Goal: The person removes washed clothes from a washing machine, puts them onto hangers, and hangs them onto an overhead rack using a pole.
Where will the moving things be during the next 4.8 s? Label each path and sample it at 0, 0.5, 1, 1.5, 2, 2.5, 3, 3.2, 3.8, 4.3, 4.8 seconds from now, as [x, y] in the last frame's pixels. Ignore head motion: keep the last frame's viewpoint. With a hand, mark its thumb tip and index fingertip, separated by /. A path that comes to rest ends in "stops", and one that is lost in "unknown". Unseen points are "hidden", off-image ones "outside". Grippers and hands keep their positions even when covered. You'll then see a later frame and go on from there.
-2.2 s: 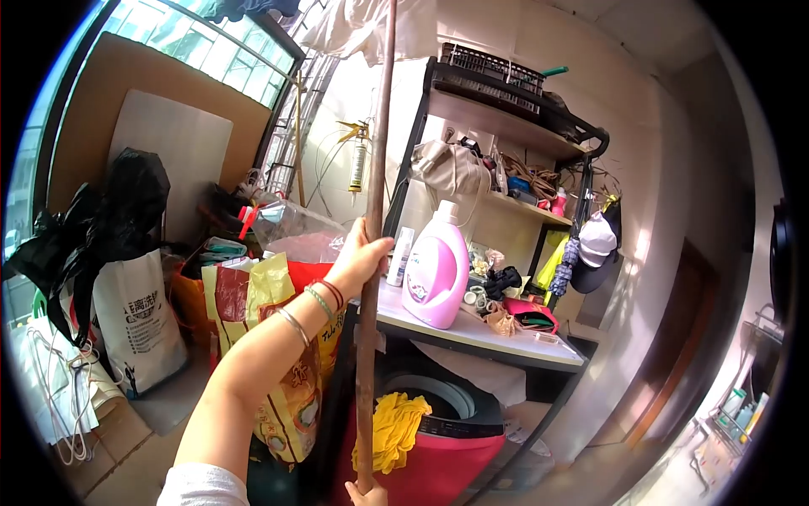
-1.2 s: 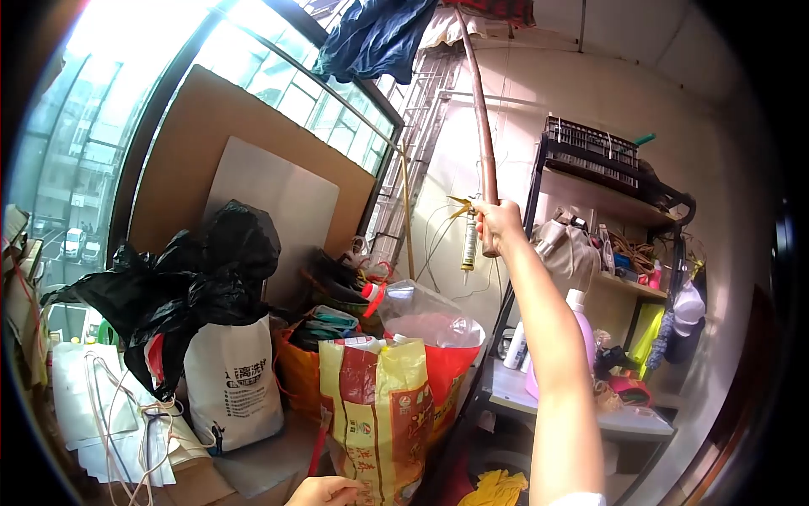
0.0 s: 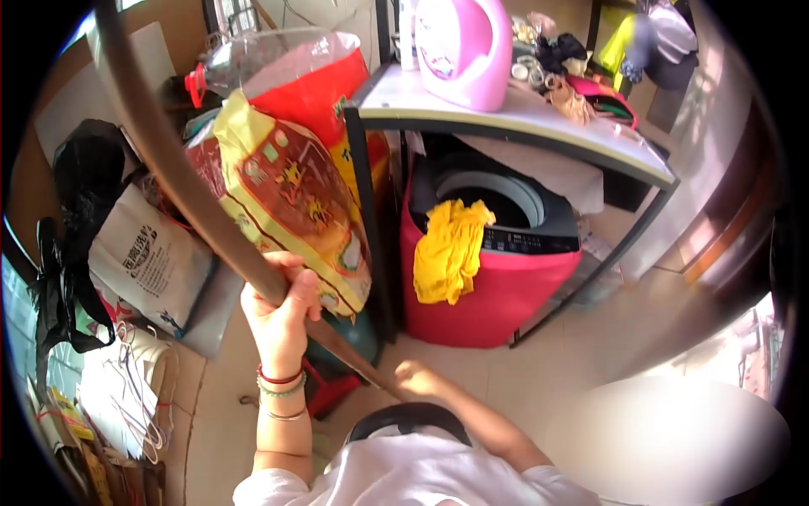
long wooden pole: [247, 263] [226, 443] outside outside outside outside stops
yellow T-shirt: [450, 249] [454, 248] [450, 252] [283, 442] [243, 498] [240, 483] [254, 493] [244, 491] [240, 505] [229, 501] outside
pale pink wire hanger: hidden hidden hidden hidden hidden hidden hidden [135, 401] [135, 401] [129, 399] [153, 430]
left hand: [308, 275]/[298, 261] [315, 406]/[307, 402] [327, 471]/[323, 470] [283, 468]/[297, 448] [232, 486]/[231, 452] [253, 487]/[246, 471] [278, 473]/[279, 468] [251, 478]/[254, 468] [244, 488]/[255, 483] [253, 492]/[256, 492] [216, 485]/[198, 472]
right hand: [397, 385]/[395, 375] [455, 260]/[470, 226] [462, 281]/[455, 261] [338, 472]/[322, 472] [290, 481]/[274, 455] [269, 426]/[265, 429] [251, 491]/[234, 484] [248, 478]/[239, 474] [136, 384]/[139, 386] [118, 372]/[122, 377] [186, 440]/[191, 441]

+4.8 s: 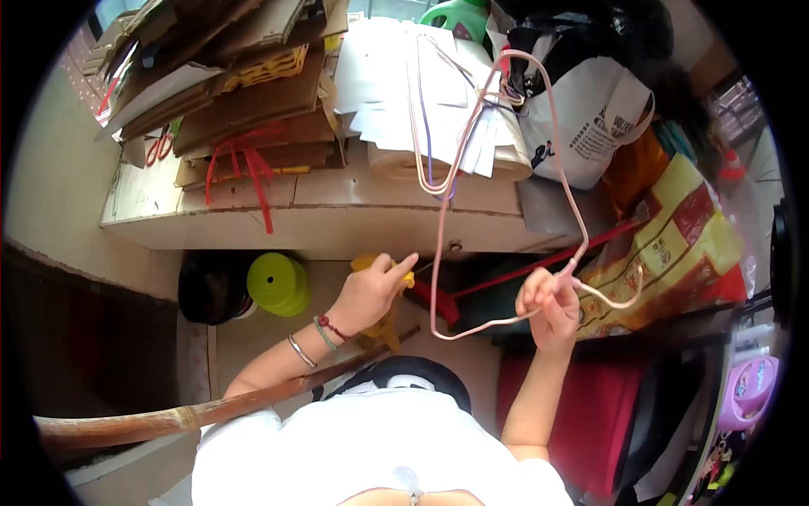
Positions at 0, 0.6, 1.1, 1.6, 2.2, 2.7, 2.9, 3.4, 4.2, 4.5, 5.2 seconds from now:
yellow T-shirt: [382, 310] [486, 318] [508, 348] [494, 349] [565, 387] [540, 396] [533, 394] [550, 364] [621, 400] [633, 412] [628, 433]
pale pink wire hanger: [512, 215] [521, 373] [533, 375] [531, 381] [569, 425] [577, 426] [576, 406] [587, 316] [667, 359] [684, 370] [674, 406]
left hand: [402, 283]/[415, 257] [497, 283]/[521, 261] [523, 290]/[539, 269] [525, 308]/[538, 298] [575, 399]/[612, 383] [595, 375]/[614, 368] [593, 358]/[600, 347] [561, 291]/[548, 279] [628, 317]/[606, 286] [641, 310]/[625, 286] [646, 348]/[638, 335]
right hand: [549, 297]/[540, 296] [540, 410]/[539, 397] [544, 410]/[544, 398] [543, 415]/[542, 404] [568, 433]/[570, 411] [556, 417]/[528, 392] [554, 415]/[534, 398] [550, 417]/[569, 403] [646, 455]/[660, 450] [660, 462]/[665, 463] [646, 480]/[650, 477]

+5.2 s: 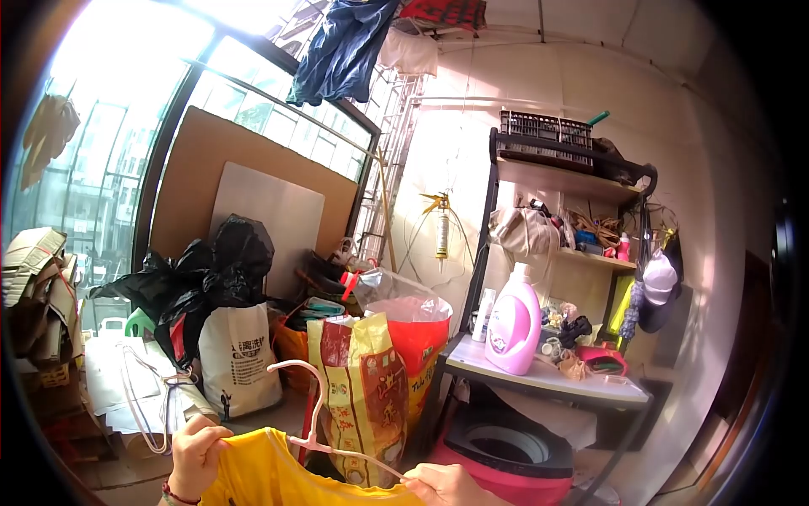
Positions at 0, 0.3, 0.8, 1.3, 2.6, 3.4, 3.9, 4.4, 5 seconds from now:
yellow T-shirt: [291, 481] [308, 479] [323, 467] [336, 480] [352, 467] hidden hidden hidden [391, 299]
pale pink wire hanger: [311, 445] [325, 431] [366, 409] [361, 415] [326, 386] hidden hidden hidden [436, 107]
left hand: [227, 437]/[226, 437] [245, 448]/[234, 438] [198, 428]/[202, 425] [231, 437]/[244, 420] [249, 400]/[244, 403] unknown
right hand: [411, 483]/[407, 480] [421, 468]/[418, 464] [451, 450]/[455, 445] [447, 453]/[451, 448] [440, 485]/[438, 480] unknown

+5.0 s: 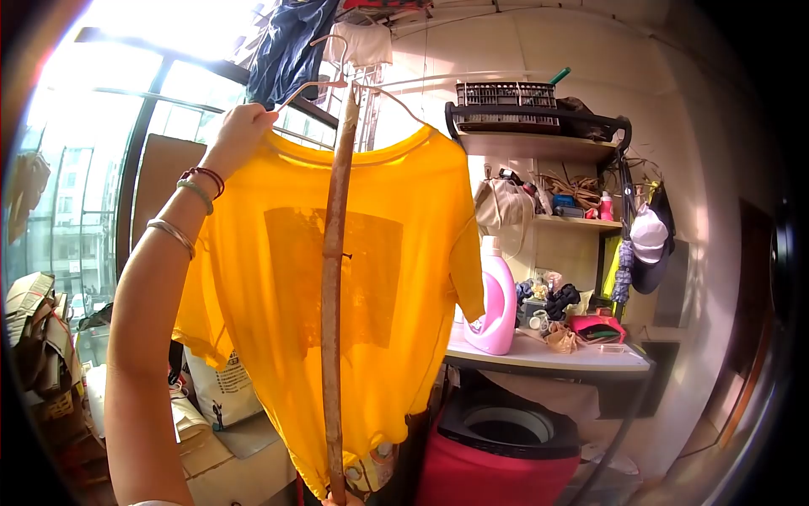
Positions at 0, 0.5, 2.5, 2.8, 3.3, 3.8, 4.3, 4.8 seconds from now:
long wooden pole: [331, 291] [336, 295] [341, 261] [316, 232] [231, 266] [247, 217] [258, 150] [233, 146]
yellow T-shirt: [329, 291] [345, 302] [262, 274] [47, 232] [139, 143] [145, 9] outside hidden
pale pink wire hanger: [344, 89] [351, 92] [341, 67] outside hidden hidden hidden hidden
left hand: [271, 113]/[261, 129] [284, 120]/[275, 131] [305, 494]/[306, 480] [298, 493]/[301, 483] [255, 458]/[261, 450] [231, 296]/[220, 263] unknown
right hand: [321, 499]/[326, 502] [316, 496]/[324, 502] [296, 475]/[306, 481] [259, 422]/[262, 415] [274, 488]/[280, 490] [277, 469]/[284, 471] [230, 239]/[238, 255] [194, 227]/[201, 244]

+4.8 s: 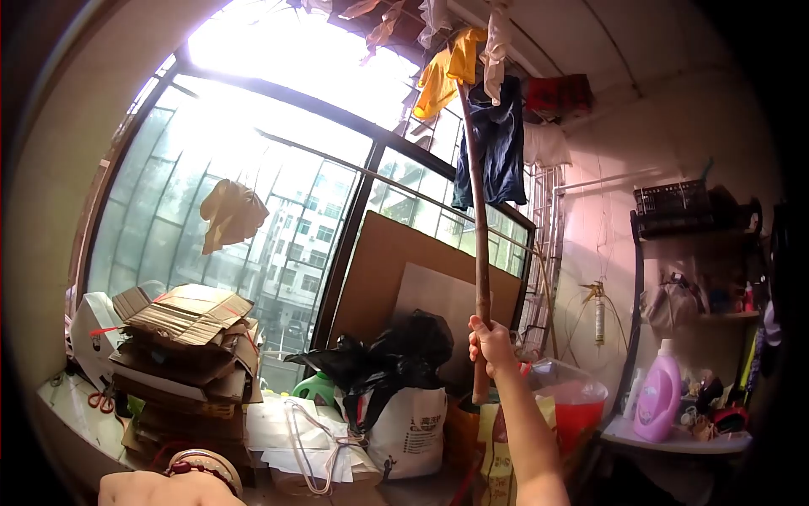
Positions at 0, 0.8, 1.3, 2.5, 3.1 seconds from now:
long wooden pole: [482, 247] [448, 314] [421, 401] [466, 459] [471, 485]
yellow T-shirt: [445, 73] [445, 126] hidden hidden hidden
right hand: [474, 315]/[474, 329] [419, 472]/[419, 475] outside unknown

